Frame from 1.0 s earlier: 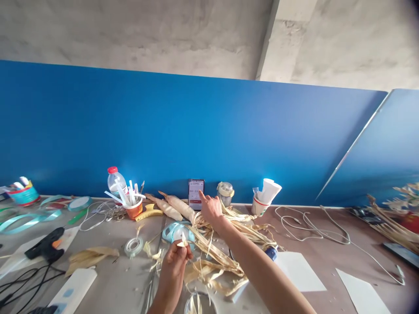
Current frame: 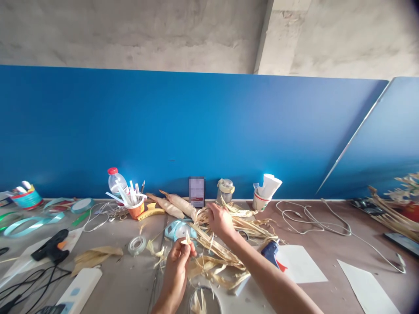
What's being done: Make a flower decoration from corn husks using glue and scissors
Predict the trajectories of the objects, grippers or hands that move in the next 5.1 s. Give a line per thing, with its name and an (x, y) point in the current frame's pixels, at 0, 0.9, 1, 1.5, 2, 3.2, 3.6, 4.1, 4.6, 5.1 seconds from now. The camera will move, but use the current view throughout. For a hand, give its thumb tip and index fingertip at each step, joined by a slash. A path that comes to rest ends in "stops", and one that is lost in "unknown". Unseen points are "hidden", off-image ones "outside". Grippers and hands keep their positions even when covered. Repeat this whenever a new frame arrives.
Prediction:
small corn husk flower: (187, 240) (190, 241) (190, 241) (193, 242) (194, 244) (203, 257) (202, 251) (199, 246) (203, 250) (201, 247)
corn husk petal: hidden hidden hidden hidden (203, 264) (215, 243) (216, 244) (215, 245) stops
left hand: (190, 245)/(191, 246) (193, 245)/(192, 252) (193, 245)/(191, 252) (195, 247)/(193, 248) (195, 249)/(195, 247) (208, 263)/(207, 260) (206, 258)/(206, 256) (201, 252)/(202, 250) (207, 255)/(207, 253) (200, 251)/(202, 245)
right hand: (211, 210)/(206, 206) (224, 260)/(215, 263) (221, 262)/(217, 272) (206, 299)/(207, 299) (207, 300)/(205, 291) (221, 238)/(223, 248) stops

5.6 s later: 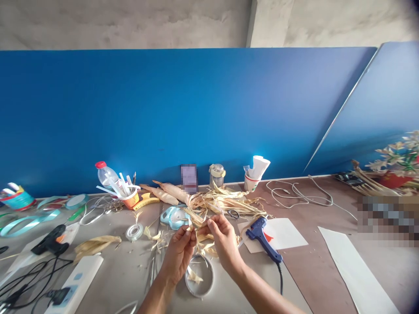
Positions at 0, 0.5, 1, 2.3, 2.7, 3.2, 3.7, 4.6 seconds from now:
blue hot glue gun: (259, 234) (259, 234) (259, 234) (259, 234) (259, 234) (259, 234) (259, 234) (270, 224)
left hand: (193, 231)/(191, 229) (192, 232)/(192, 229) (195, 233)/(193, 232) (196, 233)/(196, 238) (196, 233)/(198, 236) (196, 232)/(196, 237) (192, 229)/(191, 234) (187, 228)/(186, 230)
right hand: (208, 218)/(210, 224) (204, 217)/(206, 223) (202, 218)/(205, 224) (198, 233)/(199, 238) (198, 232)/(200, 238) (197, 231)/(201, 239) (225, 228)/(224, 229) (271, 234)/(273, 219)

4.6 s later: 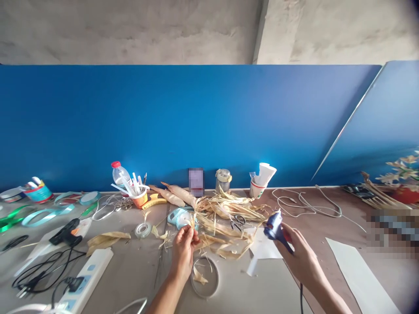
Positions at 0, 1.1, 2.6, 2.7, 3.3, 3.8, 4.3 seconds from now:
small corn husk flower: (192, 222) (201, 229) (191, 219) stops
blue hot glue gun: (276, 229) (231, 238) (233, 220) (226, 232) (210, 244) stops
left hand: (195, 227)/(193, 230) (207, 242)/(209, 239) (195, 226)/(196, 228) (192, 225)/(194, 228) stops
right hand: (277, 240)/(279, 225) (237, 260)/(232, 252) (224, 230)/(221, 227) (221, 243)/(223, 243) (208, 257)/(213, 256) stops

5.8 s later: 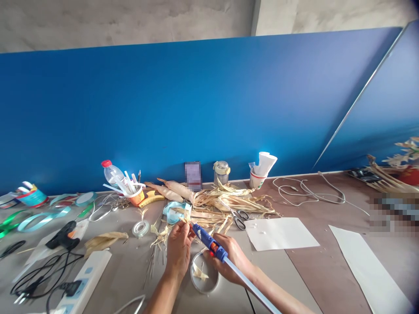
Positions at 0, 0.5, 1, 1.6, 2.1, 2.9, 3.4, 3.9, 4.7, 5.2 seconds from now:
small corn husk flower: (185, 215) (185, 215) (187, 216) (188, 216) (196, 220) (198, 224) stops
blue hot glue gun: (210, 242) (213, 242) (250, 228) (268, 235) stops
left hand: (189, 222)/(188, 227) (188, 222)/(188, 226) (190, 224)/(189, 227) (191, 225)/(190, 228) (198, 228)/(196, 231) (199, 228)/(198, 231) (197, 229)/(197, 232) (200, 231)/(200, 234) (196, 228)/(196, 231) (197, 229)/(197, 230)
right hand: (209, 251)/(217, 254) (210, 251)/(216, 254) (249, 238)/(250, 234) (273, 244)/(273, 239) (209, 221)/(203, 222) (202, 229)/(200, 230) (201, 228)/(199, 231) (201, 229)/(202, 231) (202, 232)/(192, 234) (200, 235)/(192, 234)

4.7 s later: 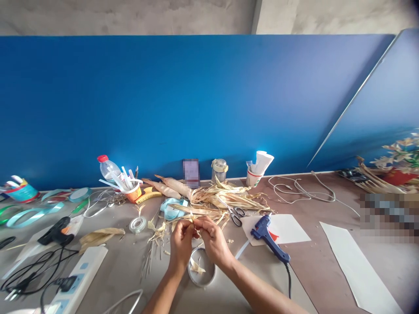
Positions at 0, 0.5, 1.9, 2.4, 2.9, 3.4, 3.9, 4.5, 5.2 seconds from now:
right hand: (200, 228)/(190, 229) (198, 231)/(190, 230) (200, 228)/(197, 230) (198, 231)/(192, 229) (210, 197)/(203, 193) (204, 185)/(197, 176) (203, 184)/(198, 177) (223, 195)/(216, 192) (207, 223)/(198, 224)

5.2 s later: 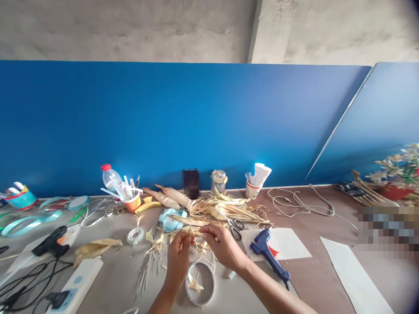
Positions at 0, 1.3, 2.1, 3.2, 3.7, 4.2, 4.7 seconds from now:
small corn husk flower: (193, 231) (189, 234) (187, 234) (199, 243) stops
black-handled scissors: (234, 228) (236, 227) (236, 229) (232, 244) stops
left hand: (191, 234)/(193, 238) (195, 238)/(194, 238) (194, 237)/(193, 237) (195, 241)/(201, 239) stops
right hand: (207, 235)/(197, 236) (240, 226)/(235, 222) (239, 232)/(231, 215) (247, 250)/(235, 251) (244, 248)/(235, 252) (241, 245)/(234, 253) (244, 246)/(239, 252)

